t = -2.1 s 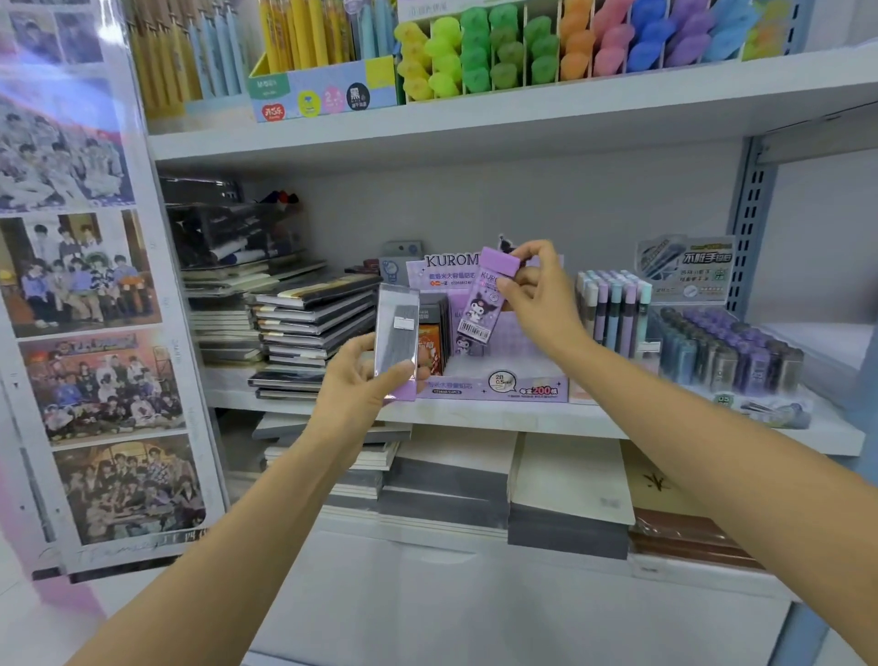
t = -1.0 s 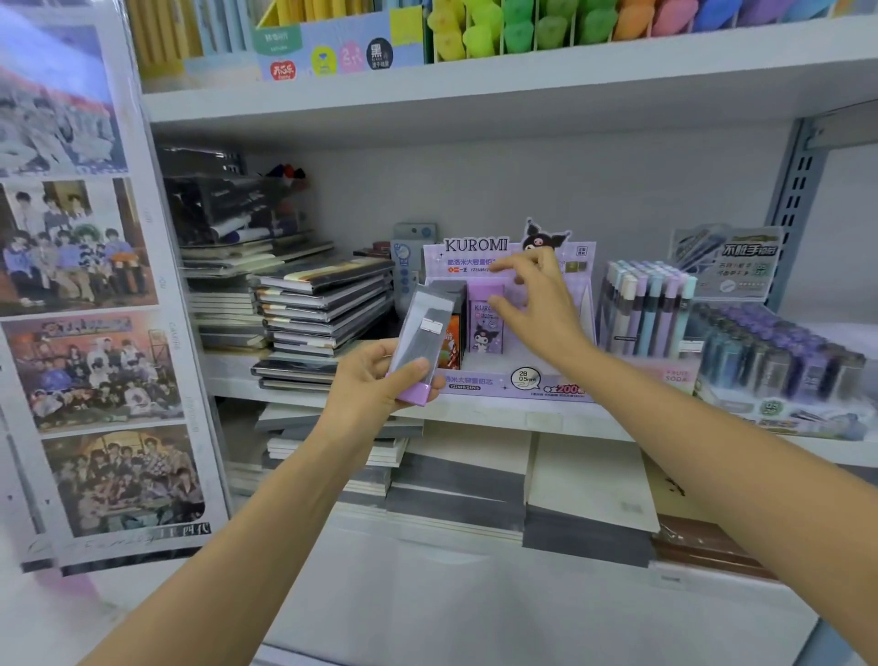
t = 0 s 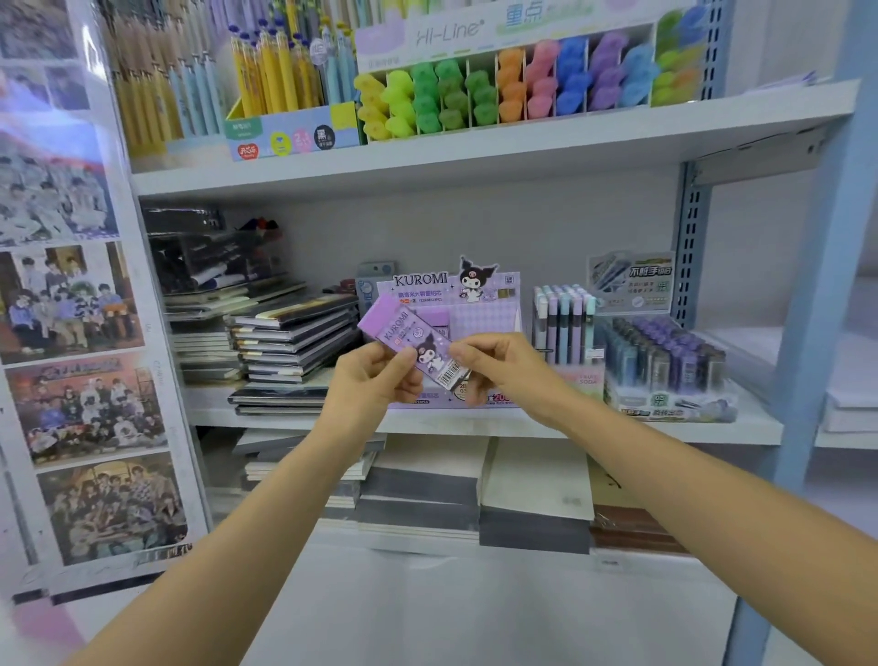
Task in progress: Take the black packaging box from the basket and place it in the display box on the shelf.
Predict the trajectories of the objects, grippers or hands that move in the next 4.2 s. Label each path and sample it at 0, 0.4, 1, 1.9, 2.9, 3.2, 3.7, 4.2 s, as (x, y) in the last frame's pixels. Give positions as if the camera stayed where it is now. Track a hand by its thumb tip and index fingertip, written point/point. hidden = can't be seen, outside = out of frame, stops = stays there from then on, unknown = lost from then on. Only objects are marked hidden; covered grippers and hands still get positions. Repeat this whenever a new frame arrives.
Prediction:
purple Kuromi box: (414, 342) (439, 360) (436, 338) stops
left hand: (412, 352)/(419, 357) (433, 370)/(433, 373) (422, 440)/(427, 379) (431, 495)/(433, 440) outside outside outside outside
right hand: (450, 352)/(438, 357) (439, 334)/(434, 312) (444, 325)/(447, 312) (441, 409)/(432, 405) outside outside outside outside

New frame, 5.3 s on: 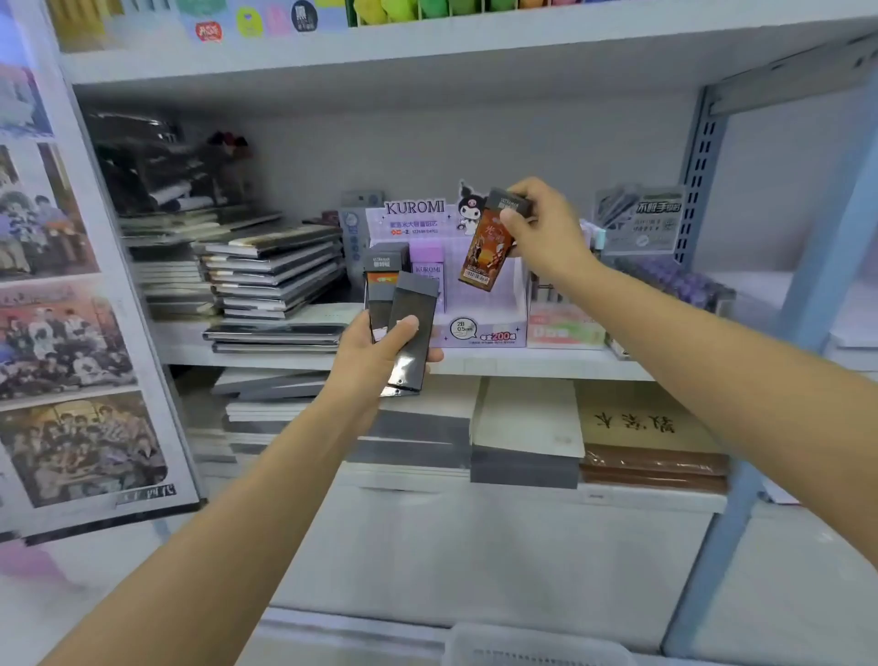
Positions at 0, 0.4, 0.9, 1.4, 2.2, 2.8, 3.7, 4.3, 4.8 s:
black box with orange artwork: (492, 240) (462, 263) (465, 269) (464, 275) (461, 276) (458, 278) hidden hidden hidden
black box with purple artwork: (410, 334) (401, 314) (402, 317) (405, 320) (461, 298) (481, 250) (461, 277) hidden hidden
black box with purple artwork: (380, 310) (371, 296) (371, 299) (375, 300) (407, 312) (391, 312) (401, 323) (452, 287) (467, 272)
left hand: (412, 318)/(415, 314) (404, 301)/(402, 296) (404, 303)/(402, 296) (408, 307)/(408, 300) (451, 303)/(437, 298) (378, 276)/(412, 292) (402, 313)/(409, 300) (431, 306)/(428, 287) (448, 366)/(443, 310)
right hand: (506, 213)/(503, 206) (468, 237)/(465, 231) (466, 240)/(463, 234) (470, 250)/(469, 234) (460, 245)/(459, 240) (483, 217)/(475, 199) (455, 252)/(451, 240) (461, 254)/(458, 243) (473, 245)/(471, 237)

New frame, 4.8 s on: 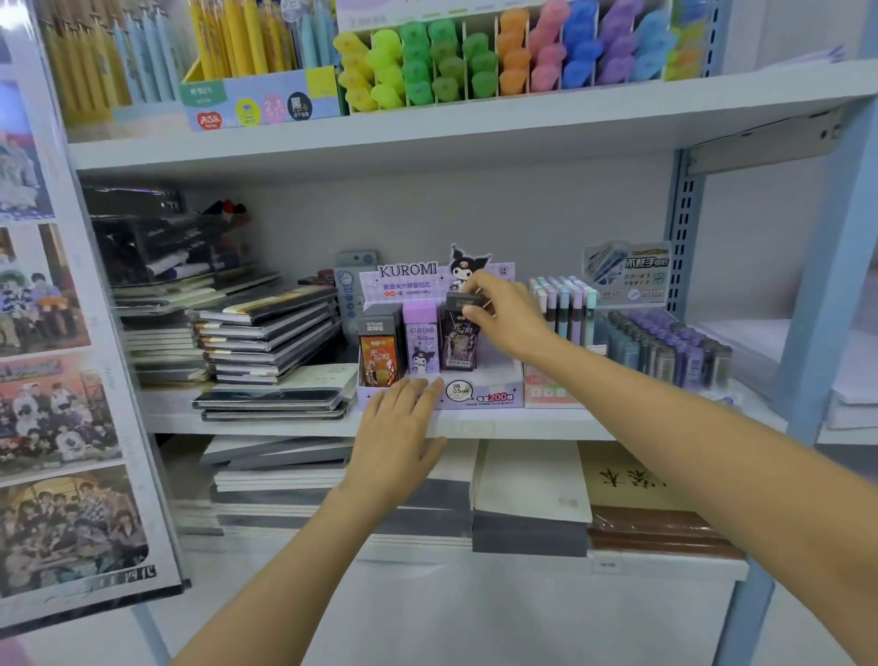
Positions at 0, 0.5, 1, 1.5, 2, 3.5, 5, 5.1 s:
purple Kuromi box: hidden hidden hidden outside outside outside (396, 461) (389, 443)
black box with dark brown artwork: hidden hidden hidden hidden hidden outside (491, 374) (475, 344)
black box with purple artwork: hidden hidden hidden outside outside outside (363, 421) (358, 411)
left hand: (445, 429)/(438, 370) (442, 432)/(438, 373) (437, 494)/(446, 454) outside outside outside (411, 431)/(419, 419) (404, 415)/(410, 403)
right hand: (466, 305)/(464, 297) (465, 316)/(461, 302) (457, 426)/(454, 427) outside outside outside (495, 307)/(499, 294) (485, 293)/(487, 274)

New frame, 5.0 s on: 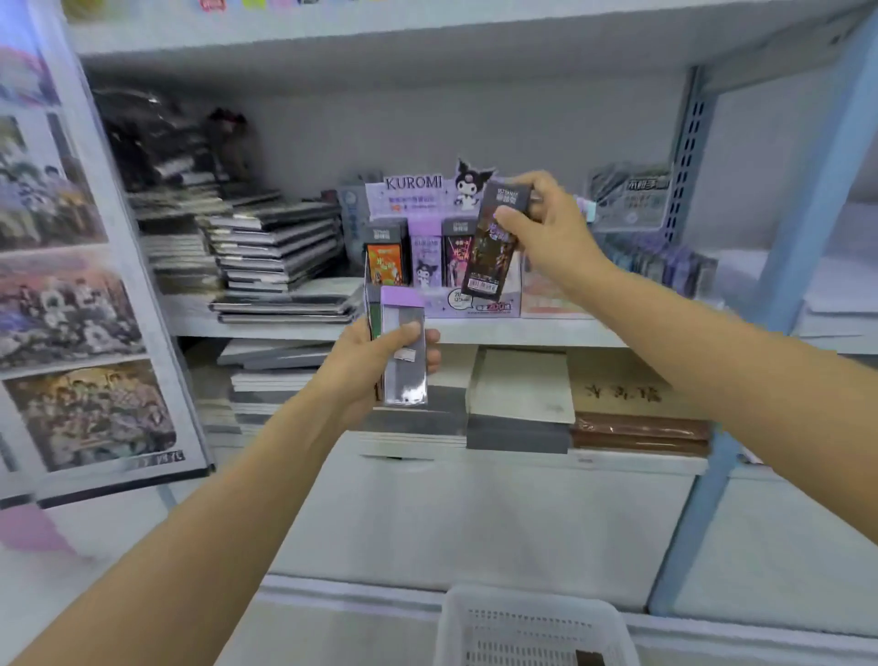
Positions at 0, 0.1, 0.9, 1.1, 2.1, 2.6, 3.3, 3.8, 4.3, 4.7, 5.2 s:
purple Kuromi box: (403, 346) (398, 331) (399, 315) (401, 313) (424, 315) (444, 280) (434, 235) (425, 254) stops
black box with dark brown artwork: (495, 239) (482, 218) (449, 234) (452, 237) (438, 217) (438, 217) (438, 217) (438, 217) (438, 217) hidden hidden
black box with purple artwork: (373, 316) (368, 307) (371, 293) (373, 290) (399, 290) (409, 320) (375, 318) (375, 319) (388, 314) (447, 270) (466, 249)
left hand: (417, 326)/(424, 318) (410, 312)/(415, 305) (412, 297)/(413, 288) (414, 295)/(414, 286) (435, 284)/(445, 288) (448, 282)/(448, 298) (392, 288)/(396, 294) (389, 298)/(389, 291) (404, 293)/(397, 285) (447, 285)/(423, 259) (448, 339)/(448, 281)
right hand: (499, 212)/(503, 199) (490, 200)/(492, 181) (460, 227)/(456, 214) (463, 233)/(460, 219) (423, 263)/(423, 265) (440, 239)/(446, 251) (448, 212)/(438, 187) (429, 232)/(417, 211) (430, 226)/(426, 212) (460, 232)/(452, 218) (471, 217)/(463, 203)

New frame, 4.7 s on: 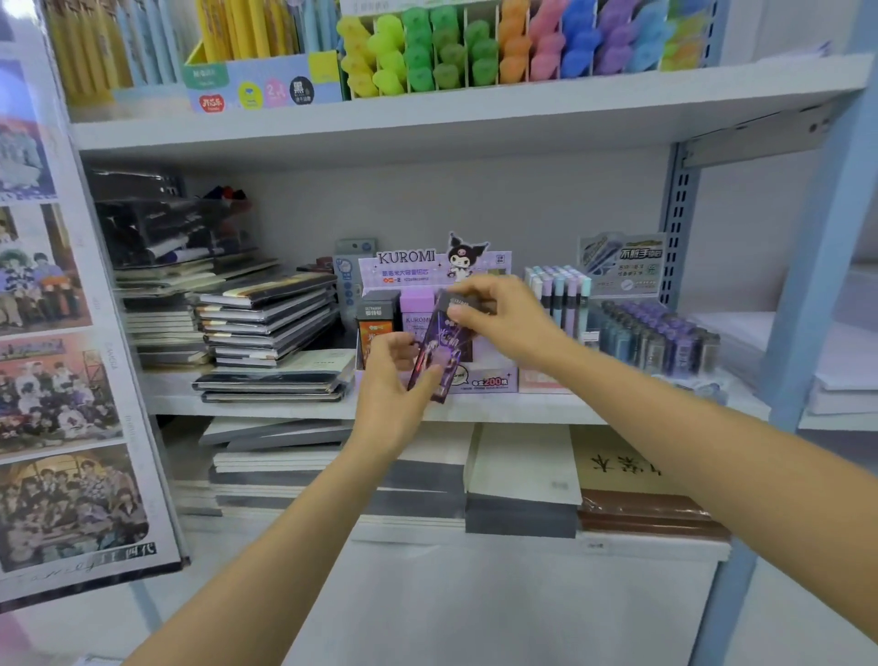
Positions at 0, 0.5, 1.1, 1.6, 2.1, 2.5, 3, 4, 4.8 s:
black box with purple artwork: (439, 346) (459, 322) (455, 330) (453, 323) stops
black box with orange artwork: hidden hidden hidden hidden outside outside outside (513, 563) (502, 344)
black box with orange artwork: hidden hidden hidden outside outside outside outside (464, 604) (409, 430)
left hand: (439, 364)/(414, 336) (442, 417)/(440, 355) (441, 423)/(441, 360) (479, 481)/(481, 438) outside outside outside (470, 529)/(485, 556) (425, 410)/(425, 396)
right hand: (452, 310)/(443, 295) (463, 292)/(455, 277) (453, 313)/(448, 296) (518, 485)/(510, 485) outside outside outside (516, 577)/(518, 590) (517, 300)/(517, 286)

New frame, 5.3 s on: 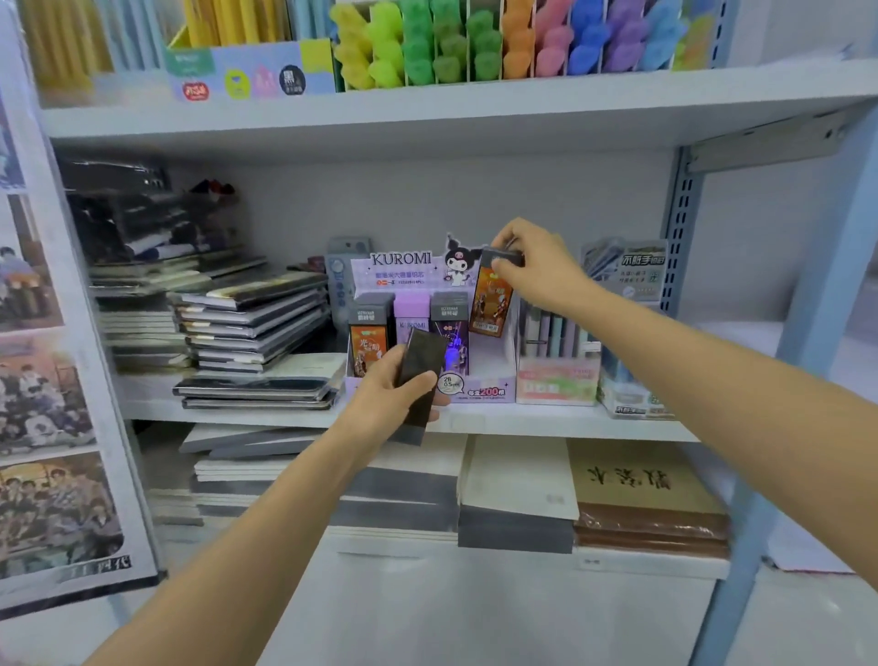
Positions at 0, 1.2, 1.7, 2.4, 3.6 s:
black box with orange artwork: (494, 293) (487, 326) (497, 343) hidden hidden
black box with orange artwork: (417, 384) (412, 380) (455, 360) (455, 327) (490, 325)
left hand: (431, 372)/(433, 353) (425, 371)/(428, 359) (460, 364)/(457, 356) (454, 337)/(459, 350) (436, 411)/(444, 363)
right hand: (498, 260)/(494, 253) (487, 286)/(481, 288) (470, 307)/(459, 288) (485, 339)/(471, 338) (488, 298)/(486, 286)

